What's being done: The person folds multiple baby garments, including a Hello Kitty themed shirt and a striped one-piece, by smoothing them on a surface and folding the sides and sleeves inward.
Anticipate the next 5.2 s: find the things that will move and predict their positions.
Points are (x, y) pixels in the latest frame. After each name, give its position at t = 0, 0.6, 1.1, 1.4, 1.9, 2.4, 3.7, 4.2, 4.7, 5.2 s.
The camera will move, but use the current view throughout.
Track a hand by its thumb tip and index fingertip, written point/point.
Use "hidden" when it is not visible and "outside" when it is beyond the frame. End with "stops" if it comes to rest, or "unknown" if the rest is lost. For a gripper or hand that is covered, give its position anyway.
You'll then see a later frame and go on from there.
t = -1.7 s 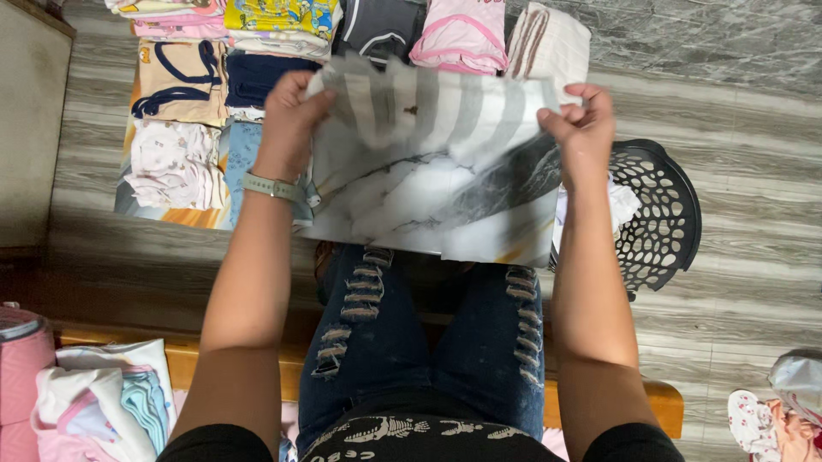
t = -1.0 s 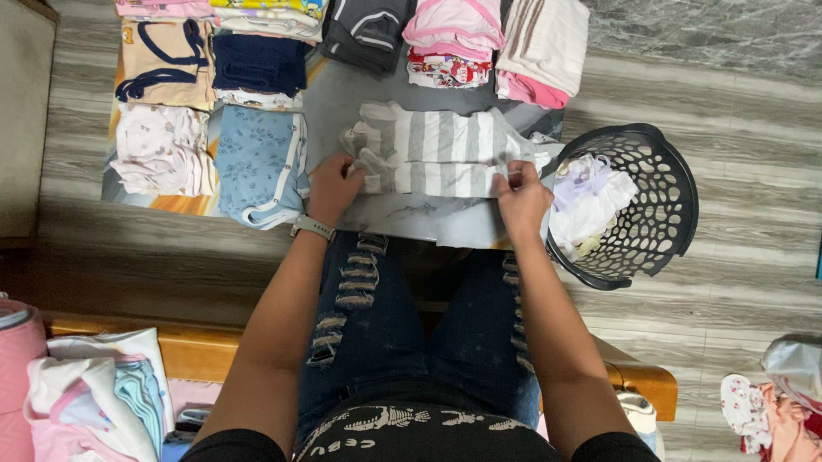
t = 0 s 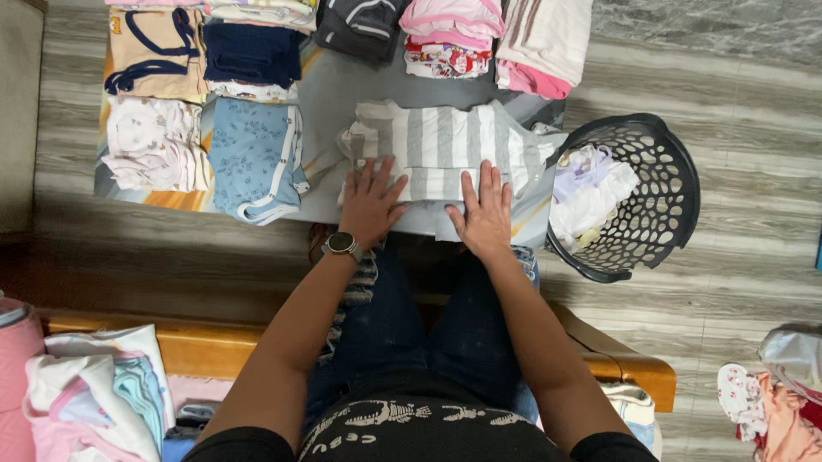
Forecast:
left hand: (404, 210)/(403, 179) (415, 212)/(406, 177) (452, 174)/(460, 165) (453, 179)/(454, 172) (408, 147)/(409, 130) (380, 134)/(372, 114) (372, 134)/(376, 120) (356, 148)/(351, 148) (356, 145)/(350, 143) (351, 144)/(339, 142)
right hand: (454, 210)/(465, 176) (495, 173)/(495, 164) (490, 188)/(503, 178) (485, 185)/(510, 160) (486, 158)/(486, 141) (474, 132)/(483, 109) (390, 150)/(384, 111) (402, 161)/(395, 155) (402, 165)/(397, 159) (389, 149)/(383, 141)

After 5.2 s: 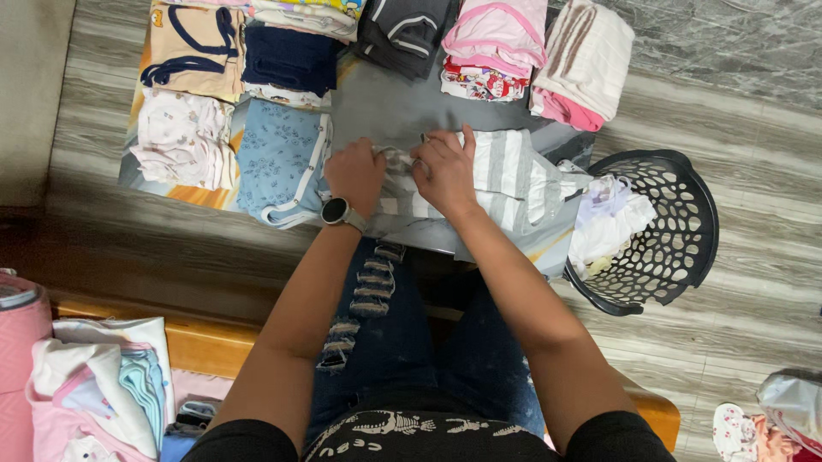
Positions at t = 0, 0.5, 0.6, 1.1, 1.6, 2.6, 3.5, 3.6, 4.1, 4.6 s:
grey and white striped baby one-piece: (480, 178) (473, 176) (472, 175) (470, 173) (470, 173) (458, 172) (466, 171) (451, 169) (459, 190) (453, 193)
left hand: (379, 154)/(367, 151) (378, 154)/(369, 144) (377, 157)/(373, 145) (373, 152)/(371, 138) (376, 147)/(374, 131) (359, 146)/(357, 130) (391, 149)/(382, 125) (394, 132)/(378, 101) (381, 183)/(383, 172) (397, 176)/(392, 154)
right hand: (419, 165)/(415, 157) (408, 151)/(407, 130) (400, 157)/(394, 126) (396, 145)/(389, 129) (400, 122)/(397, 106) (391, 139)/(395, 134) (437, 152)/(441, 126) (481, 146)/(486, 112) (515, 195)/(517, 185) (502, 186)/(511, 174)

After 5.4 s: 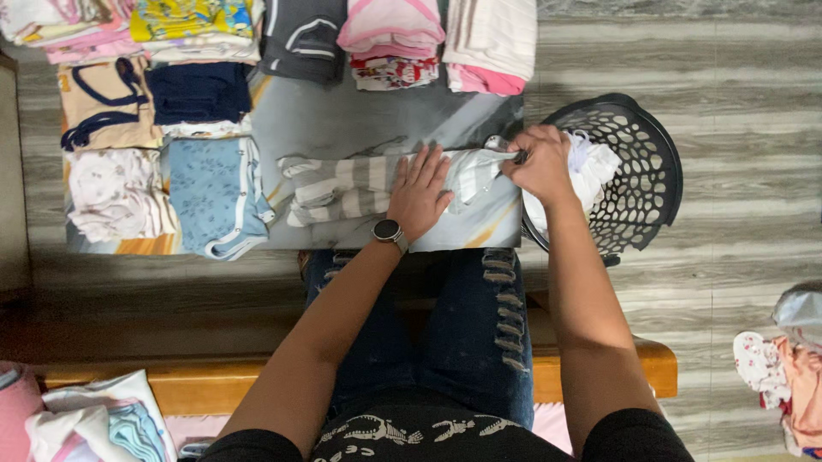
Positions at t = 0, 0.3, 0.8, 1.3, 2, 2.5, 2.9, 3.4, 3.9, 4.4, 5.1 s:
grey and white striped baby one-piece: (396, 184) (407, 183) (401, 182) (393, 186) (377, 184) (361, 188) (330, 190) (322, 184) (333, 188) (345, 191) (383, 184)
left hand: (449, 194)/(445, 160) (455, 199)/(442, 161) (461, 207)/(453, 165) (404, 176)/(405, 170) (457, 211)/(437, 170) (372, 174)/(378, 155) (283, 161)/(294, 156) (344, 200)/(335, 168) (361, 230)/(339, 178) (336, 205)/(338, 185) (364, 194)/(331, 168)
right hand: (509, 162)/(512, 151) (510, 146)/(519, 143) (520, 166)/(528, 161) (421, 186)/(423, 176) (473, 166)/(482, 164) (410, 178)/(411, 162) (379, 184)/(372, 172) (344, 218)/(343, 170) (365, 193)/(381, 173) (375, 181)/(372, 156) (394, 196)/(406, 180)

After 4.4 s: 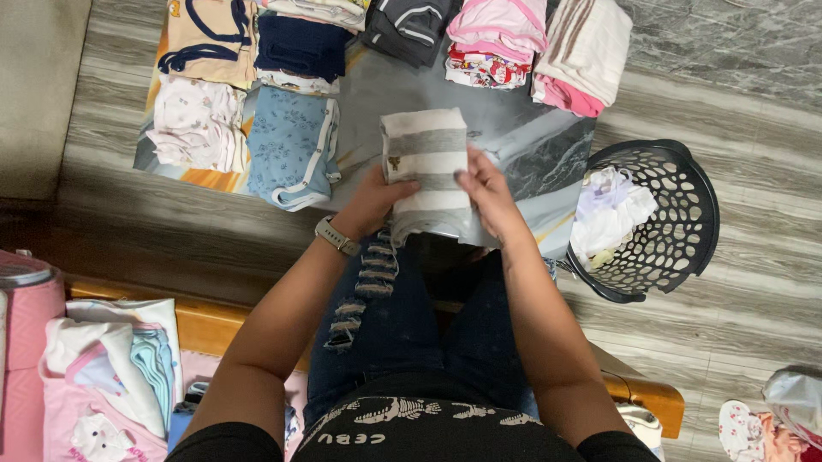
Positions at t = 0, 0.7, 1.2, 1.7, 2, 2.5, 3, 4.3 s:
grey and white striped baby one-piece: (426, 173) (451, 178) (432, 172) (432, 172) (432, 172) (432, 172) (432, 172) (433, 144)
stack of folded clothes with blue top: (187, 413) (187, 413) (187, 413) (229, 429) (224, 442) (243, 337) (401, 177) (384, 179)
left hand: (413, 185)/(417, 167) (429, 184)/(404, 151) (246, 315)/(212, 304) outside/(221, 449) outside/(205, 444) (203, 362)/(201, 341) (378, 166)/(356, 143) (359, 163)/(360, 142)
right hand: (461, 170)/(461, 146) (459, 192)/(473, 180) (287, 287)/(283, 265) (210, 426)/(226, 376) (207, 442)/(229, 402) (258, 323)/(269, 289) (426, 165)/(414, 168) (442, 141)/(444, 129)

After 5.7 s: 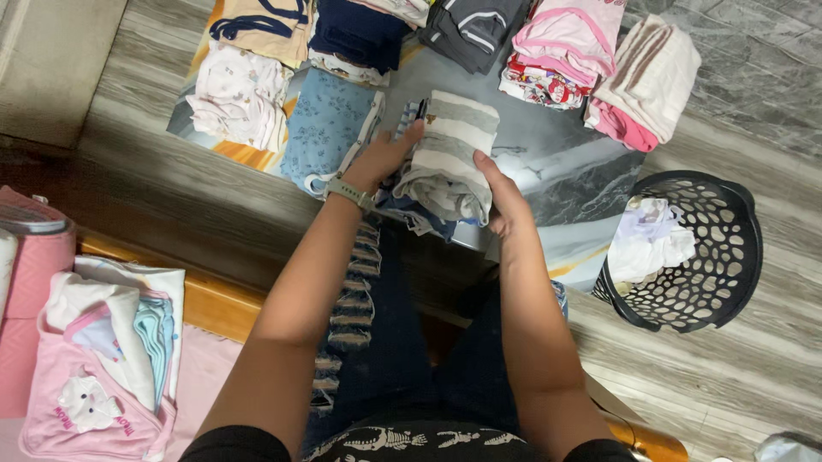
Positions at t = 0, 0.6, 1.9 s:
grey and white striped baby one-piece: (451, 154) (424, 148) (304, 97)
stack of folded clothes with blue top: (424, 186) (425, 191) (347, 133)
left hand: (422, 125)/(395, 119) (410, 137)/(399, 146) (358, 116)/(350, 79)
right hand: (480, 152)/(463, 159) (465, 154)/(472, 161) (394, 79)/(392, 99)

